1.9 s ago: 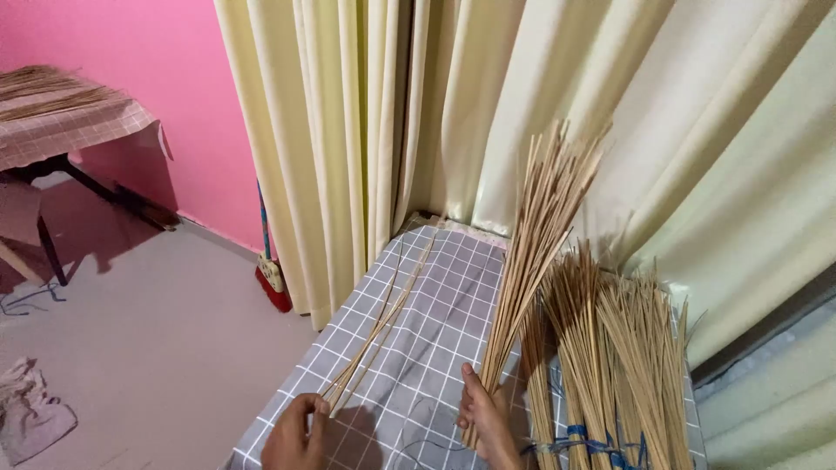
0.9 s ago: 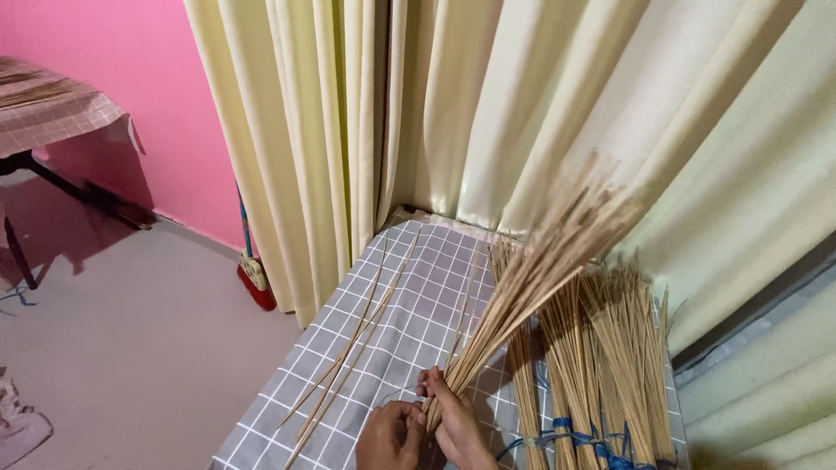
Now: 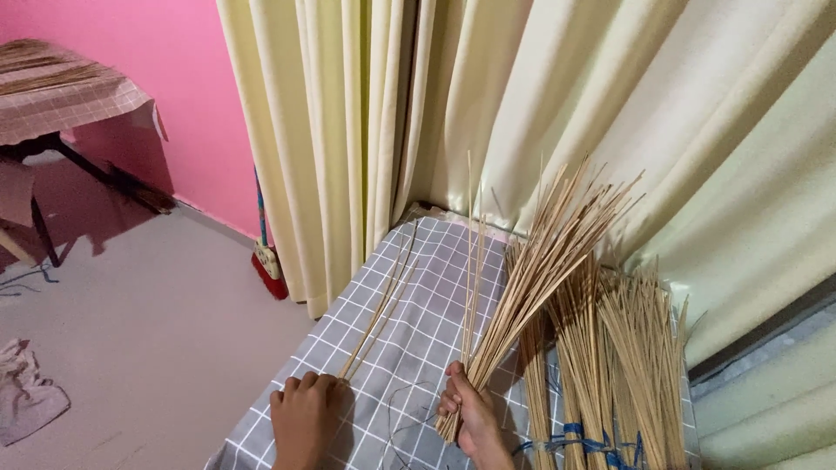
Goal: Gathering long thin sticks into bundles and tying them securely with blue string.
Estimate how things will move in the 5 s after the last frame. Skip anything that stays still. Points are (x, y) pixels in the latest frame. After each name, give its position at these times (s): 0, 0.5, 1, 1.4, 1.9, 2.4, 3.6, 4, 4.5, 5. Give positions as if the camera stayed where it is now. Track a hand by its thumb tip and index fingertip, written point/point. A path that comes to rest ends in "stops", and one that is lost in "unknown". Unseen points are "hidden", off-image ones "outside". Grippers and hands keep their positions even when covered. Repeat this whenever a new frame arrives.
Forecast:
bundle of long thin sticks: (517, 307) (517, 308) (508, 305) (525, 309) (551, 306) (512, 301) (474, 304) (453, 302) (452, 293) (456, 281)
long thin stick: (366, 339) (366, 347) (438, 293) (466, 308) hidden hidden hidden hidden hidden hidden
left hand: (337, 386)/(336, 387) (335, 386)/(332, 394) (418, 360)/(425, 368) (446, 369)/(450, 375) (450, 391)/(456, 390) (507, 356)/(485, 326) (497, 337)/(485, 320) (477, 292)/(460, 313) (475, 290)/(466, 309) (477, 287)/(473, 308)
right hand: (455, 364)/(447, 376) (454, 365)/(448, 375) (446, 368)/(432, 372) (458, 362)/(446, 369) (459, 366)/(454, 368) (449, 380)/(443, 377) (435, 389)/(441, 397) (417, 404)/(441, 406) (435, 395)/(450, 392) (450, 385)/(448, 397)

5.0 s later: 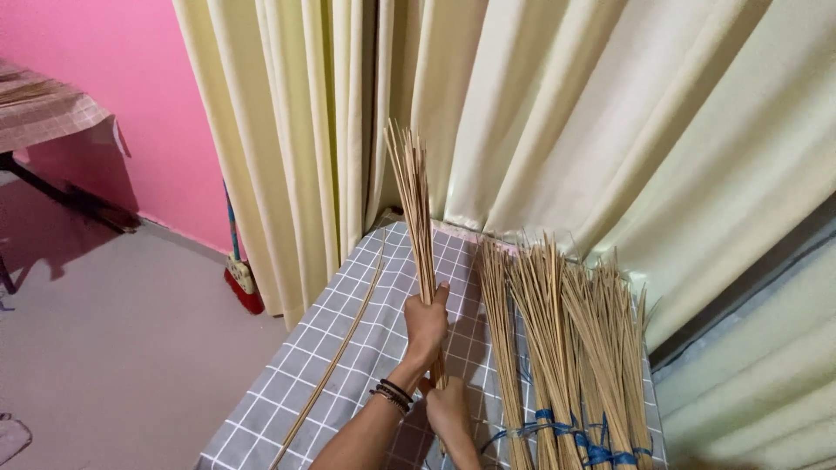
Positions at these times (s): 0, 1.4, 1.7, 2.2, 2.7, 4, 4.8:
bundle of long thin sticks: (426, 281) (451, 306) (451, 307) (468, 305) (477, 299) (509, 311) (513, 318)
long thin stick: hidden (345, 342) (344, 342) (425, 340) hidden hidden hidden
left hand: (446, 285)/(442, 305) (306, 404)/(296, 414) (312, 397)/(303, 414) (400, 385)/(411, 388) (420, 397)/(424, 399) (436, 428)/(421, 397) (373, 390)/(409, 382)
right hand: (425, 383)/(424, 394) (418, 375)/(432, 395) (417, 374)/(432, 393) (426, 361)/(413, 381) (426, 359)/(422, 378) (451, 352)/(438, 362) (438, 368)/(450, 392)

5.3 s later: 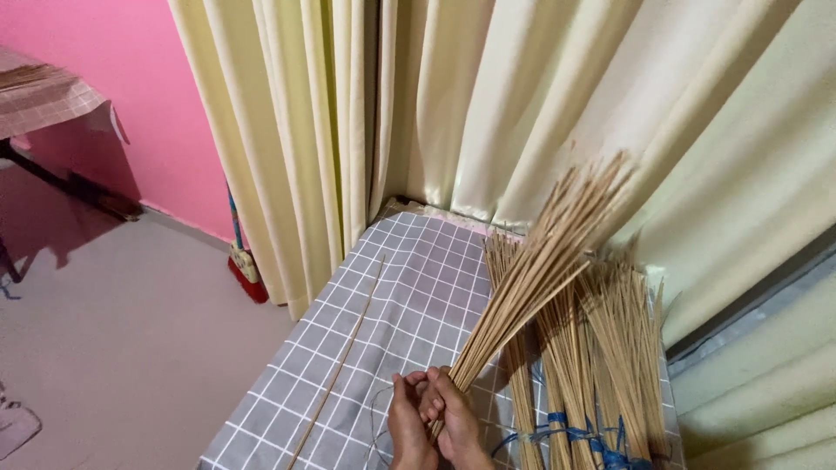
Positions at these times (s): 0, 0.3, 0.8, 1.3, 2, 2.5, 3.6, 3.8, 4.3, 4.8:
bundle of long thin sticks: (512, 309) (485, 294) (471, 304) (445, 314) (438, 291) (430, 296) (369, 287) (352, 284) (357, 286) (340, 288)
long thin stick: (341, 362) (341, 362) (343, 360) (361, 340) hidden hidden hidden hidden hidden hidden
left hand: (396, 375)/(425, 377) (395, 392)/(399, 384) (325, 401)/(315, 408) (353, 380)/(360, 383) (416, 359)/(415, 370) (445, 335)/(452, 344) (409, 317)/(402, 328) (395, 306)/(388, 315) (410, 322)/(402, 337) (393, 313)/(384, 326)
right hand: (434, 370)/(438, 390) (422, 373)/(422, 398) (419, 370)/(432, 398) (405, 373)/(420, 399) (407, 382)/(399, 378) (403, 390)/(420, 404) (400, 411)/(402, 380) (475, 366)/(442, 375) (460, 377)/(445, 391) (450, 378)/(440, 375)

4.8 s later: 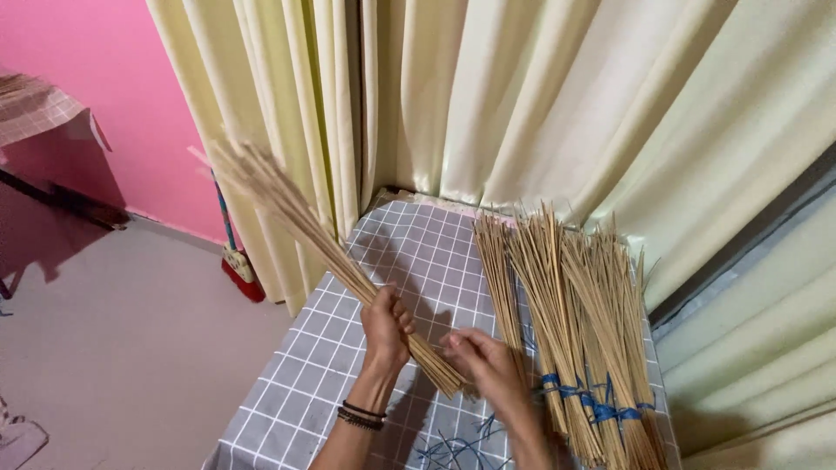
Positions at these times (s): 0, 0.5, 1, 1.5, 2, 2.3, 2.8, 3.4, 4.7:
bundle of long thin sticks: (345, 268) (292, 296) (292, 295) (295, 314) (297, 306) (281, 327) (302, 339) (328, 333) (352, 342)
thin blue string: (464, 450) (464, 450) (464, 450) (464, 450) (464, 450) (464, 450) (470, 453) (511, 399) (510, 375)
left hand: (396, 288)/(389, 301) (379, 297)/(377, 324) (371, 330)/(401, 324) (406, 340)/(407, 346) (411, 321)/(402, 342) (395, 322)/(383, 345) (415, 338)/(401, 357) (416, 336)/(412, 341) (438, 341)/(423, 351)
right hand: (454, 342)/(444, 341) (439, 349)/(431, 350) (436, 339)/(433, 344) (435, 343)/(434, 356) (427, 358)/(432, 341) (505, 386)/(505, 403) (502, 458)/(503, 464) (512, 329)/(509, 329) (533, 327)/(530, 326)

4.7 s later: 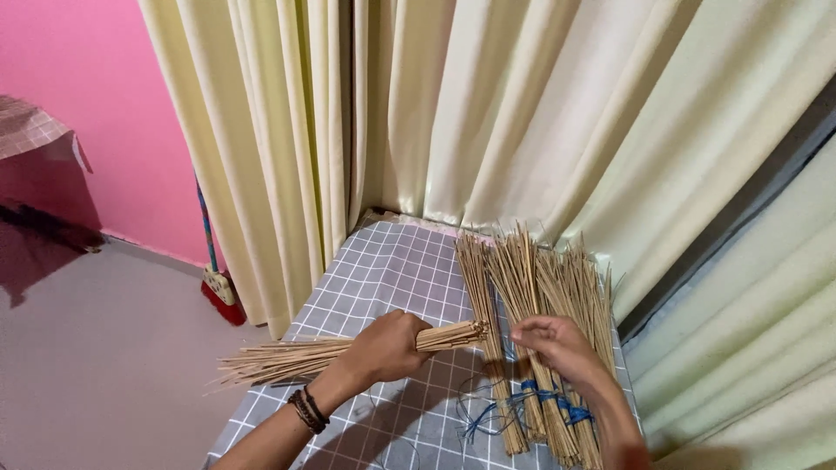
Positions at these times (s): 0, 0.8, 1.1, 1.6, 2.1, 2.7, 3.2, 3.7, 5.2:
bundle of long thin sticks: (346, 352) (354, 366) (349, 370) (345, 371) (339, 365) (341, 373) (337, 368) (328, 372) (330, 368)
thin blue string: (494, 381) (474, 374) (473, 373) (470, 371) (481, 354) (442, 384) (460, 380) (474, 381) (460, 401)
left hand: (426, 351)/(413, 360) (436, 360)/(426, 366) (447, 375)/(448, 368) (440, 366)/(425, 374) (437, 355)/(421, 364) (449, 367)/(437, 386) (438, 358)/(420, 371) (453, 369)/(433, 340) (469, 422)/(449, 380)
right hand: (512, 336)/(510, 335) (473, 375)/(466, 327) (441, 375)/(438, 347) (474, 362)/(467, 363) (517, 351)/(508, 346) (446, 369)/(437, 375) (472, 381)/(468, 391) (491, 399)/(488, 400) (455, 414)/(467, 416)

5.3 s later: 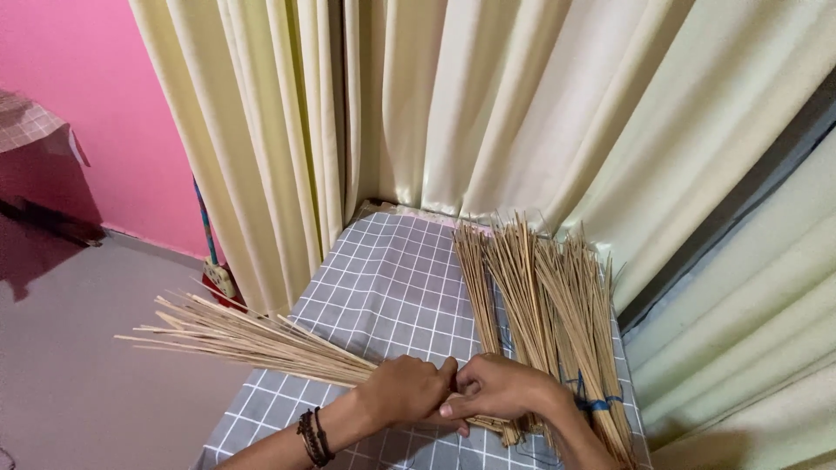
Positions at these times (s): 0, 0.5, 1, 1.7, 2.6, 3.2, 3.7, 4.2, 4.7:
bundle of long thin sticks: (320, 362) (322, 365) (328, 374) (309, 349) (344, 352) (333, 349) (328, 355) (329, 372) (339, 367)
thin blue string: (451, 398) (457, 391) (450, 395) (445, 393) (458, 374) (457, 370) (459, 376) (459, 388) (469, 390)
left hand: (466, 428)/(439, 378) (461, 450)/(441, 388) (459, 435)/(444, 389) (440, 407)/(446, 362) (465, 397)/(450, 359) (459, 382)/(451, 350) (455, 389)/(449, 363) (463, 409)/(454, 381) (461, 409)/(459, 378)
right hand: (444, 416)/(467, 414) (452, 400)/(485, 414) (470, 396)/(451, 391) (457, 407)/(455, 412) (455, 361)/(460, 362) (460, 399)/(447, 395) (476, 405)/(473, 402) (488, 386)/(477, 386) (474, 427)/(476, 384)

